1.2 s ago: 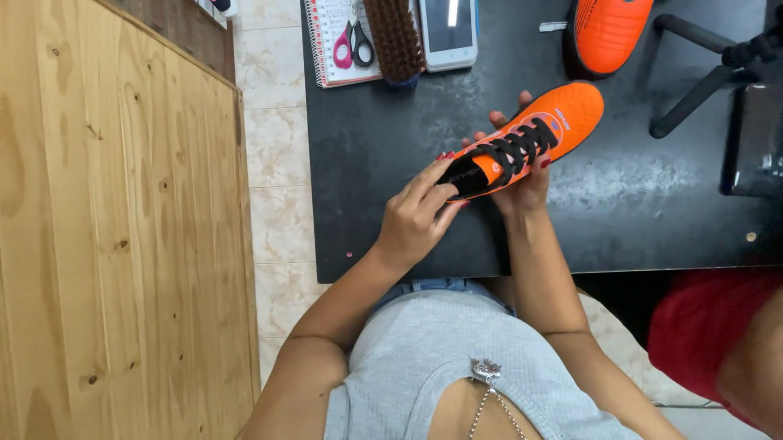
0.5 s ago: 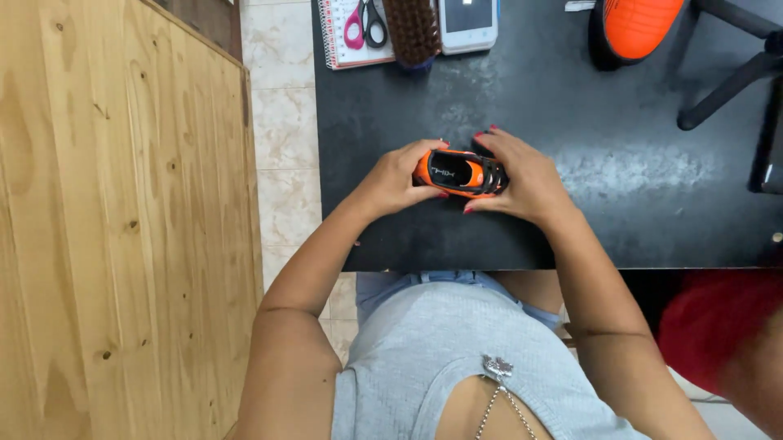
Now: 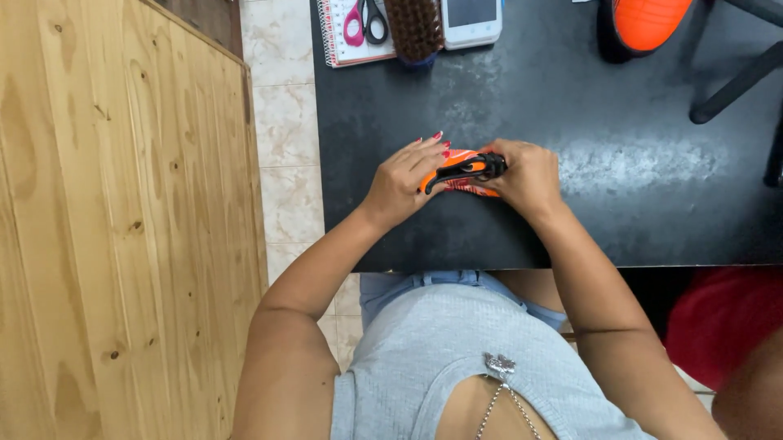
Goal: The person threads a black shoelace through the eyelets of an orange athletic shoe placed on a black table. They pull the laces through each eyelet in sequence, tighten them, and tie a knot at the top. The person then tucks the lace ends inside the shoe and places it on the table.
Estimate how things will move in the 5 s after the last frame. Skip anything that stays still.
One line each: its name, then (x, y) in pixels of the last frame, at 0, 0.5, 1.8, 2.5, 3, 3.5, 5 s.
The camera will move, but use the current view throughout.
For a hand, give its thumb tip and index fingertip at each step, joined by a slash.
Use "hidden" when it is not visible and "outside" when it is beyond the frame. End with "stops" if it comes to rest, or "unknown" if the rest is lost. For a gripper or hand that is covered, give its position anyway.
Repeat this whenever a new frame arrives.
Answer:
orange athletic shoe with black laces: (465, 170) (463, 168) (468, 168) (481, 169) (493, 185) (491, 180) outside
left hand: (455, 186)/(449, 156) (453, 187)/(443, 155) (450, 185)/(452, 149) (457, 188)/(449, 150) (462, 221)/(448, 174) (436, 219)/(442, 206) unknown
right hand: (468, 183)/(481, 157) (470, 177)/(483, 154) (468, 189)/(488, 153) (496, 198)/(513, 148) (516, 207)/(528, 146) (524, 196)/(524, 136) (501, 144)/(499, 141)

